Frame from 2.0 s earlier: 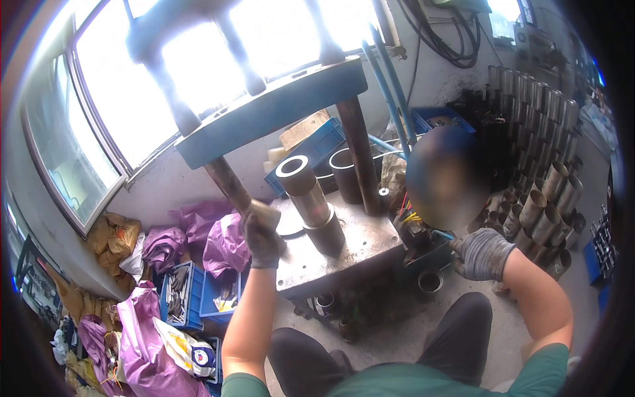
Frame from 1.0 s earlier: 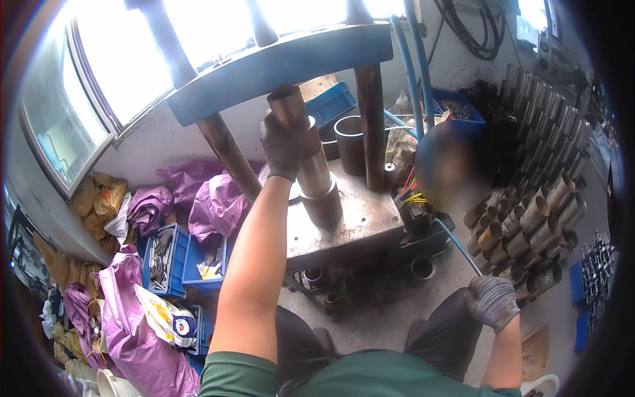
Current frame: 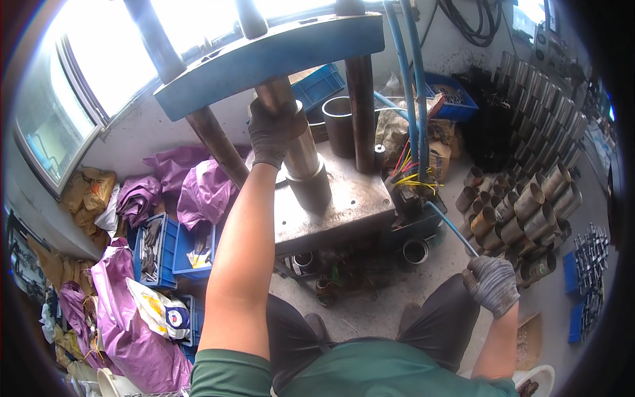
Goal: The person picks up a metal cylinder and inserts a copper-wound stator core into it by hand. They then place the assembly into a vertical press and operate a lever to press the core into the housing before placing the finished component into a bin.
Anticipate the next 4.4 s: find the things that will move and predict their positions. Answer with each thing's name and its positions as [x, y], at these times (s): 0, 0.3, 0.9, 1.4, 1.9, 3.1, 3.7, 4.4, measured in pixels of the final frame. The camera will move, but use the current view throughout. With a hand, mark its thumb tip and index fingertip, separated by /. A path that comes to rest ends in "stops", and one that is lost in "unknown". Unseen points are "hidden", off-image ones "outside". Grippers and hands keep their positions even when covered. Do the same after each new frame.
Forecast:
short thin-walled steel tube: [277, 98] [278, 103] [282, 108] [285, 118] [284, 119] [264, 202] stops
blue lever with metal ball knob: [453, 230] [454, 230] [454, 230] [453, 228] [452, 185] [450, 170] [455, 203] [471, 220]
steel housing with red label: [303, 158] [303, 158] [303, 158] [303, 158] [303, 158] [303, 158] [300, 148] [304, 207]
left hand: [297, 105]/[269, 103] [299, 108]/[271, 106] [304, 120]/[274, 113] [304, 123]/[277, 118] [302, 123]/[276, 117] [268, 203]/[253, 187] [305, 152]/[270, 132] [273, 201]/[291, 180]
right hand: [466, 273]/[475, 274] [470, 273]/[474, 270] [468, 272]/[475, 271] [471, 269]/[474, 266] [471, 133]/[464, 121] [455, 109]/[453, 102] [474, 189]/[476, 176] [359, 253]/[356, 242]

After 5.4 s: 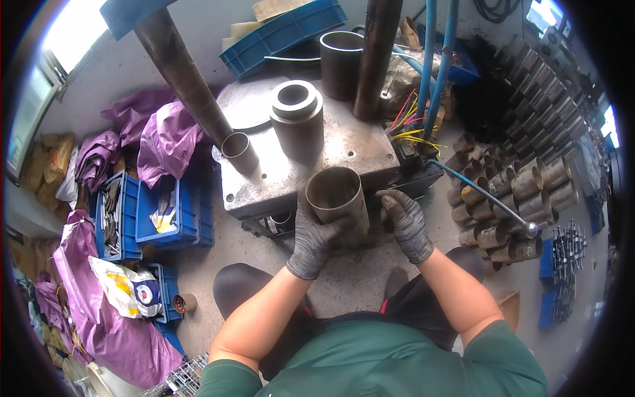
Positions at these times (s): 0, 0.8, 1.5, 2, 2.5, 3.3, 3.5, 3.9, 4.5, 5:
steel housing with red label: [337, 201] [376, 215] [342, 209] [363, 228] [416, 222] [508, 252] [520, 246] [517, 242] [525, 243] [525, 243]
narrow thick-walled steel sleeve: [294, 98] [294, 98] [294, 98] [294, 98] [294, 98] [294, 98] [294, 98] [294, 98] [294, 98] [282, 91]
left hand: [353, 220]/[323, 178] [378, 238]/[348, 188] [364, 228]/[328, 179] [378, 247]/[351, 191] [341, 217]/[337, 185] [356, 248]/[355, 233] [349, 250]/[345, 235] [343, 249]/[340, 236] [306, 161]/[310, 154] [269, 143]/[273, 140]
right hand: [385, 198]/[376, 195] [379, 211]/[367, 200] [369, 230]/[369, 196] [371, 227]/[376, 198] [381, 222]/[386, 191] [509, 249]/[506, 251] [517, 248]/[513, 249] [514, 239]/[510, 240] [412, 199]/[414, 186] [255, 123]/[254, 82]

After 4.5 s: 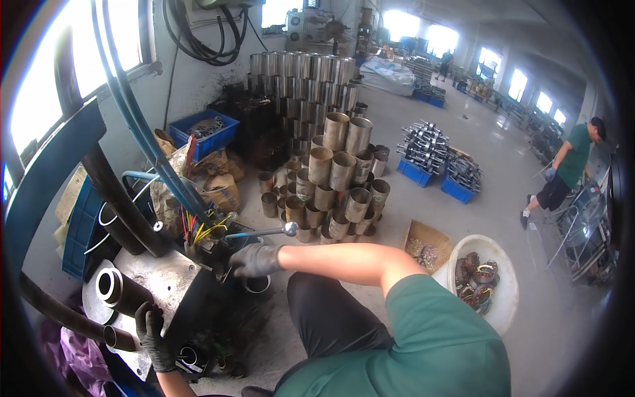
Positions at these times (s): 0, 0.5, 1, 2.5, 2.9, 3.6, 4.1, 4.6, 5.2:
narrow thick-walled steel sleeve: [107, 285] [106, 278] [115, 284] [193, 267] [209, 264] [217, 260] [194, 261] [181, 264] [172, 269]
wide thick-walled steel sleeve: [130, 296] [136, 305] [139, 308] [166, 284] [166, 283] [160, 295] [154, 294] [129, 292] [134, 288]
left hand: [152, 314]/[153, 306] [130, 317]/[132, 311] [132, 312]/[134, 309] [161, 334]/[147, 322] [180, 303]/[159, 291] [188, 276]/[166, 270] [164, 300]/[145, 294] [132, 294]/[128, 293] [150, 287]/[143, 285]
right hand: [238, 276]/[235, 264] [109, 311]/[90, 282] [109, 300]/[98, 271] [177, 257]/[177, 248] [205, 242]/[203, 242] [227, 237]/[226, 237] [197, 262]/[187, 238] [175, 261]/[164, 243] [161, 260]/[153, 251]

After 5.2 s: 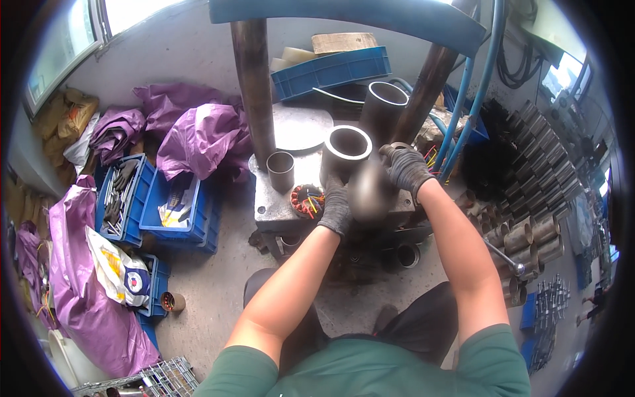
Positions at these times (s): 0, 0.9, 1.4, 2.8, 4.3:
narrow thick-walled steel sleeve: [382, 181] [393, 166] stops
wide thick-walled steel sleeve: [344, 159] [340, 145] stops
copper-wound stator core: [308, 201] [305, 197] [380, 212] [386, 234] [522, 303]
left hand: [360, 175]/[348, 164] [317, 211]/[310, 187] [361, 211]/[356, 191] [366, 232]/[369, 214] [390, 243]/[399, 227]
right hand: [386, 167]/[384, 154] [381, 229]/[377, 218] [370, 247]/[382, 201] [404, 219]/[369, 218] [522, 306]/[527, 298]

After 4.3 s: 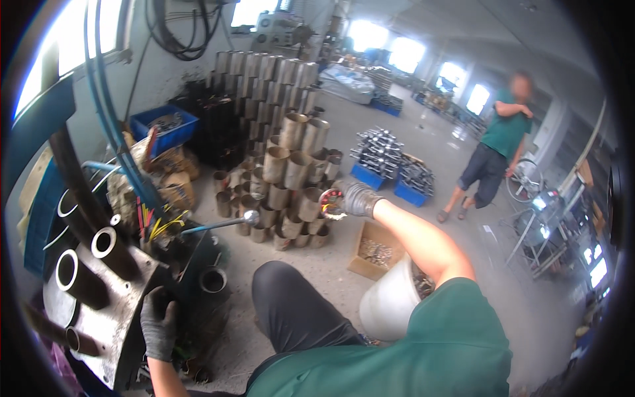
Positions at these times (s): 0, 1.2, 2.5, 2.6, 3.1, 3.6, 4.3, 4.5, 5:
left hand: [173, 305]/[164, 288] [178, 310]/[175, 299] [111, 384]/[98, 378] unknown
right hand: [340, 202]/[338, 191] [423, 266]/[425, 265] [193, 287]/[187, 286] [198, 295]/[194, 294] [190, 284]/[189, 285] [203, 282]/[200, 284] [210, 267]/[206, 270] [209, 273]/[204, 277] [215, 300]/[206, 302]

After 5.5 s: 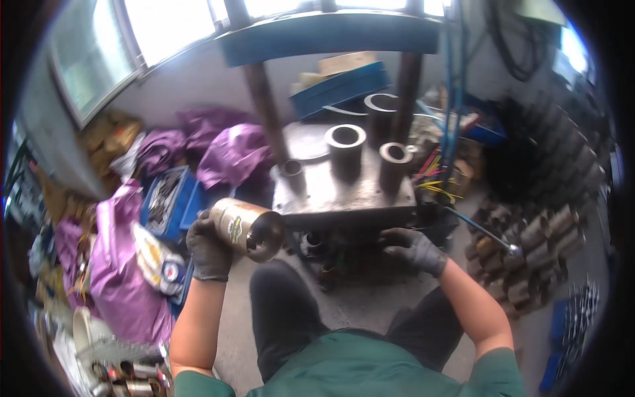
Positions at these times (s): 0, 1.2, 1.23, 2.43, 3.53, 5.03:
steel housing with wired stator inside: [246, 229] [420, 247] [421, 246] [418, 253] [429, 247] [456, 272]
left hand: [211, 227]/[219, 213] [441, 245]/[443, 243] [441, 244]/[443, 242] [435, 247]/[436, 245] [392, 239]/[394, 236] [419, 260]/[424, 227]
right hand: [389, 252]/[382, 236] [430, 241]/[442, 240] [431, 241]/[442, 240] [425, 248]/[440, 239] [441, 242]/[460, 237] [493, 256]/[465, 245]

